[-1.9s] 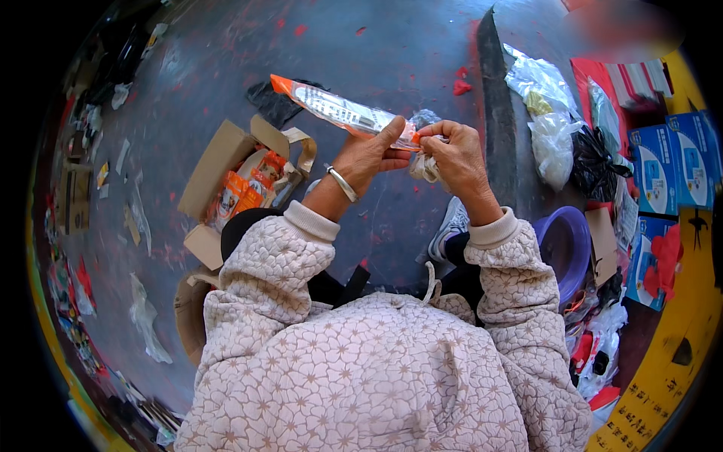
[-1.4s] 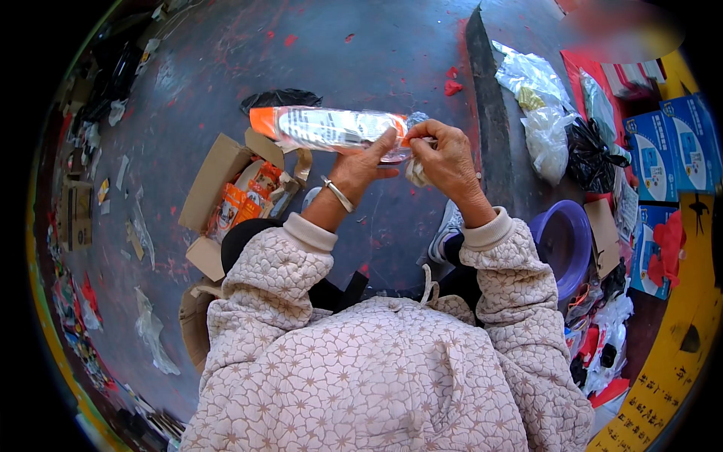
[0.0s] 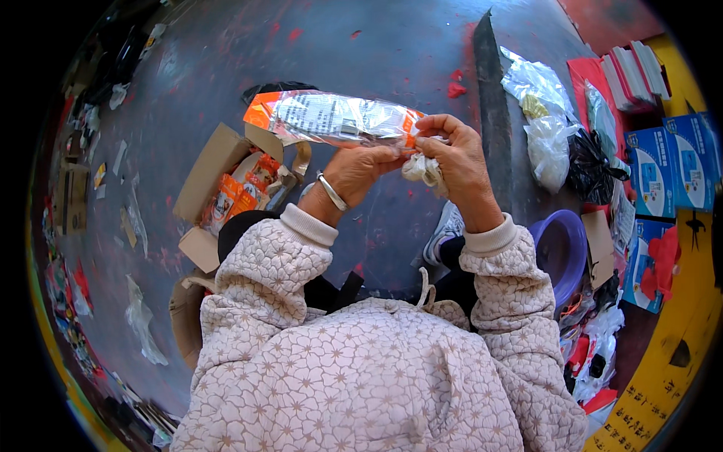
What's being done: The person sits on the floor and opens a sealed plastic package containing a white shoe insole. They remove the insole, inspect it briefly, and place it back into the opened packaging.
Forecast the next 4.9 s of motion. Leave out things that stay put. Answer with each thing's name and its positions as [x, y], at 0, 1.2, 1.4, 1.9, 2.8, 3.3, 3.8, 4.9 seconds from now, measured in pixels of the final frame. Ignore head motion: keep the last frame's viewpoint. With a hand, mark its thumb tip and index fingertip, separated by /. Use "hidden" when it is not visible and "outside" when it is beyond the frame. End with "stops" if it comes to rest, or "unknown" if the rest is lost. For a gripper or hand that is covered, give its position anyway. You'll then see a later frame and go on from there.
clear plastic package with orange ends: [333, 119] [331, 119] [337, 112] [345, 111] [354, 101] [378, 94] [388, 87] [386, 85]
crumpled white cloth: [424, 171] [416, 166] [415, 177] [417, 164] [408, 162] [411, 169] [413, 176] [433, 164]
left hand: [399, 149]/[404, 132] [395, 132]/[395, 139] [400, 134]/[399, 142] [402, 140]/[394, 127] [384, 133]/[345, 99] [391, 142]/[362, 101] [393, 130]/[384, 123] [405, 140]/[390, 134]
right hand: [420, 142]/[418, 129] [400, 150]/[410, 137] [406, 147]/[410, 140] [427, 133]/[428, 131] [414, 130]/[417, 128] [412, 137]/[421, 141] [412, 138]/[415, 136] [425, 129]/[425, 135]

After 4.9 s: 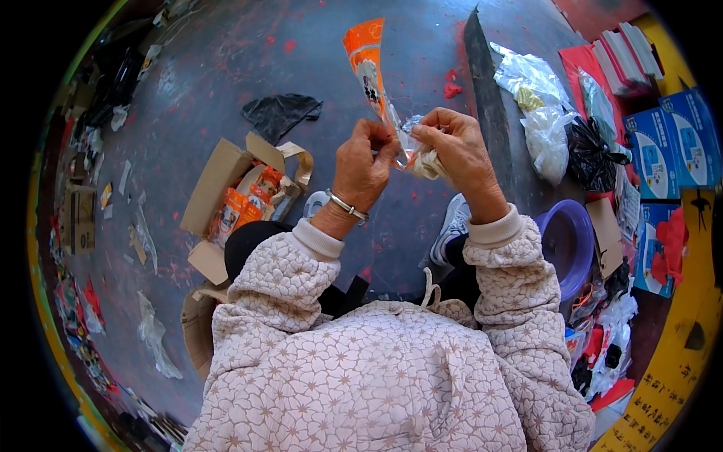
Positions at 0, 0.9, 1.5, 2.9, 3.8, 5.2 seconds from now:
clear plastic package with orange ends: [375, 90] [337, 116] [334, 114] [330, 125] [369, 129] [329, 126]
white shoe insole: hidden [342, 115] [343, 113] [339, 123] [367, 121] [314, 117]
crumpled white cloth: [427, 164] [424, 167] [421, 169] hidden [467, 163] [466, 170]
left hand: [398, 143]/[383, 137] [379, 123]/[393, 128] [362, 120]/[380, 124] [373, 127]/[368, 106] [369, 135]/[363, 122] [316, 114]/[327, 109]
right hand: [416, 129]/[417, 135] [403, 156]/[399, 150] [421, 133]/[422, 136] [397, 161]/[402, 158] [446, 124]/[446, 127] [459, 129]/[454, 139]

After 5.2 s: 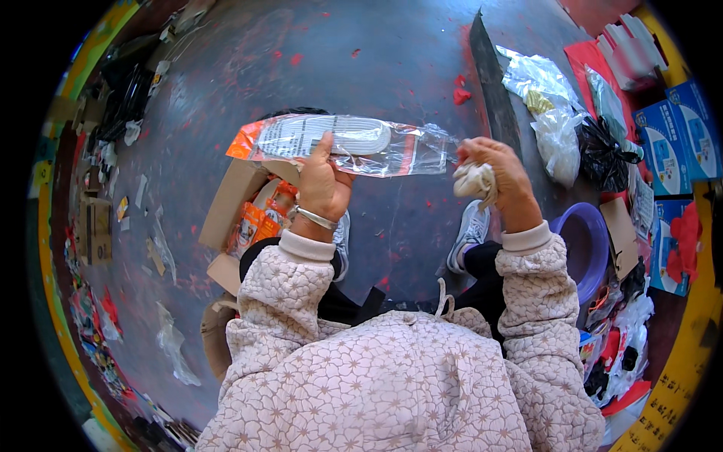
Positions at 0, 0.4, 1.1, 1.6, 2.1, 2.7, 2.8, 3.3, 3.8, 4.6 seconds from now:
clear plastic package with orange ends: [339, 144] [332, 137] [340, 136] [345, 136] [339, 130] [351, 133] [347, 135] [354, 130] [332, 128] [338, 130]
white shoe insole: [324, 136] [336, 132] [349, 131] [344, 128] [334, 124] [344, 125] [347, 127] [351, 123] [334, 118] [346, 123]
crumpled white cloth: [476, 182] [434, 192] [441, 186] [451, 186] [408, 208] [432, 192] [436, 187] [455, 193] [456, 206] [438, 202]
left hand: [326, 132]/[337, 126] [335, 127]/[353, 121] [353, 131]/[374, 126] [330, 127]/[365, 121] [323, 127]/[363, 114] [376, 149]/[374, 121] [381, 152]/[381, 124] [326, 122]/[346, 103] [324, 116]/[335, 86] [297, 118]/[345, 91]
right hand: [468, 140]/[463, 150] [428, 153]/[425, 148] [429, 154]/[424, 145] [442, 154]/[438, 147] [407, 169]/[401, 148] [428, 147]/[426, 147] [433, 144]/[429, 145] [443, 146]/[430, 146] [449, 181]/[425, 170] [433, 151]/[419, 159]

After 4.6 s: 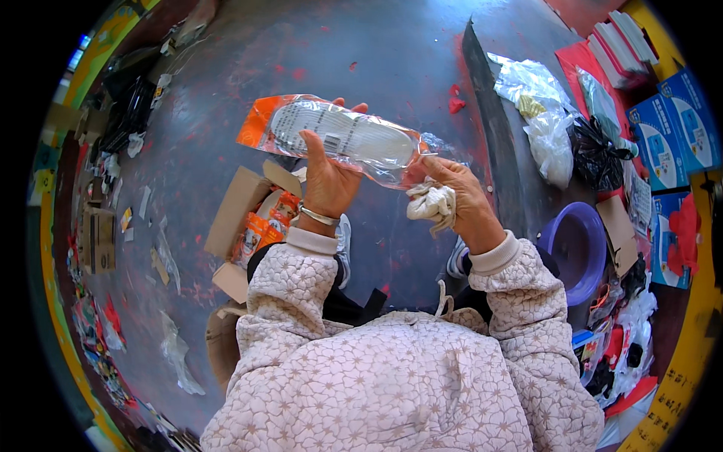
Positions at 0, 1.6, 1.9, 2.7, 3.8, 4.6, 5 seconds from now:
clear plastic package with orange ends: [337, 140] [342, 136] [347, 136] [354, 138] [347, 141] [315, 134] [317, 137]
white shoe insole: [343, 133] [353, 135] [355, 135] [366, 137] [361, 137] [382, 143] [387, 146]
crumpled white cloth: [432, 205] [435, 198] [439, 198] [443, 198] [444, 208] [448, 189] [452, 195]
left hand: [299, 130]/[342, 103] [301, 130]/[343, 101] [307, 128]/[346, 104] [319, 129]/[366, 123] [329, 136]/[348, 131] [264, 130]/[300, 101] [263, 136]/[298, 107]
right hand: [426, 157]/[412, 165] [428, 160]/[419, 159] [437, 159]/[423, 159] [446, 153]/[430, 154] [451, 162]/[434, 175] [447, 153]/[443, 157] [451, 158]/[445, 160]

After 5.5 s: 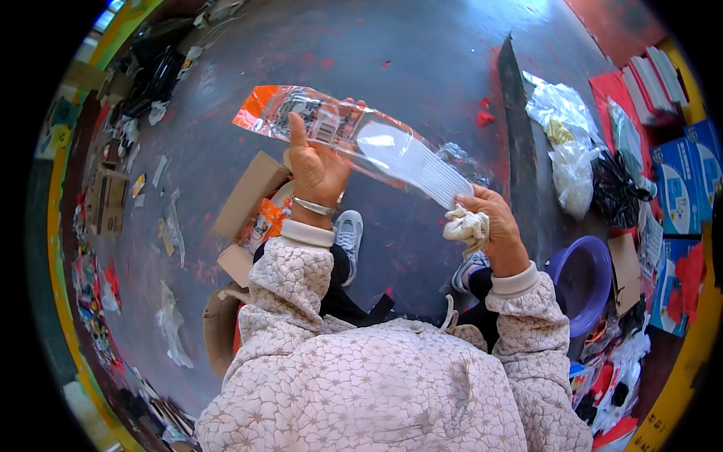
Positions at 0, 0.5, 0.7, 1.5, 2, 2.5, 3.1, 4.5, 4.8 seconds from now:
clear plastic package with orange ends: [330, 128] [343, 127] [343, 131] [342, 136] [375, 146] [343, 124] [389, 173] [388, 179] [385, 185]
white shoe insole: [413, 163] [413, 107] [459, 115] [464, 113] [575, 73] [372, 157] [419, 146] [394, 154] [387, 152]
crumpled white cloth: [467, 227] [452, 199] [504, 190] [504, 201] [534, 180] [418, 216] [459, 225] hidden [502, 191]
left hand: [288, 115]/[332, 100] [311, 110]/[332, 94] [304, 114]/[328, 100] [323, 117]/[343, 109] [338, 127]/[368, 120] [338, 118]/[371, 107] [367, 137]/[392, 136] [377, 133]/[404, 128] [361, 128]/[391, 122]
right hand: [459, 190]/[450, 190] [472, 186]/[462, 176] [514, 161]/[513, 156] [504, 159]/[492, 156] [543, 161]/[547, 149] [427, 199]/[425, 190] [458, 184]/[445, 179] [440, 196]/[441, 191] [505, 168]/[504, 164]

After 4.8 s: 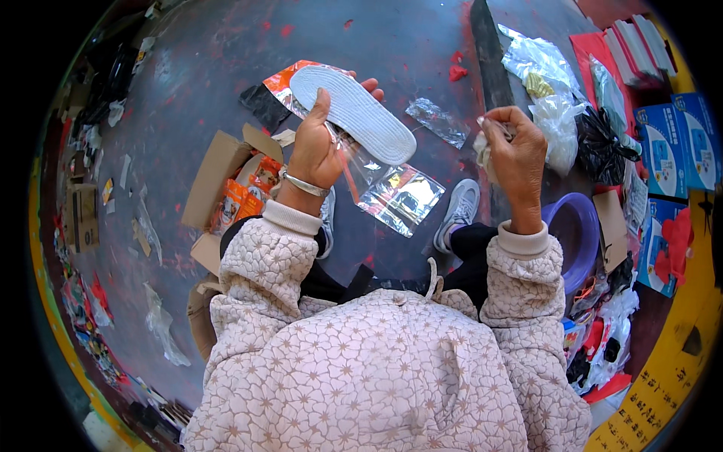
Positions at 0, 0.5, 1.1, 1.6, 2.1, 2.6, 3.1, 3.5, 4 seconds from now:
clear plastic package with orange ends: [352, 149] [358, 152] [348, 98] [369, 164] [373, 170] [364, 146] [348, 151] [349, 160] [383, 175]
white shoe insole: [352, 112] [359, 115] [376, 104] [380, 130] [387, 136] [374, 110] [358, 117] [359, 122] [396, 154]
crumpled white cloth: [487, 149] [445, 158] [387, 173] [475, 153] [495, 134] [443, 190] hidden hidden hidden
left hand: [320, 88]/[355, 78] [331, 90]/[362, 83] [372, 106]/[403, 106] [350, 99]/[388, 94] [360, 106]/[395, 105] [332, 94]/[374, 91] [279, 95]/[362, 71] [280, 95]/[360, 78] [361, 103]/[402, 110]
right hand: [489, 123]/[488, 119] [464, 145]/[463, 146] [388, 138]/[392, 138] [475, 115]/[476, 117] [499, 101]/[506, 97] [426, 158]/[427, 153] [428, 165]/[412, 143] [432, 169]/[427, 141] [393, 91]/[396, 86]

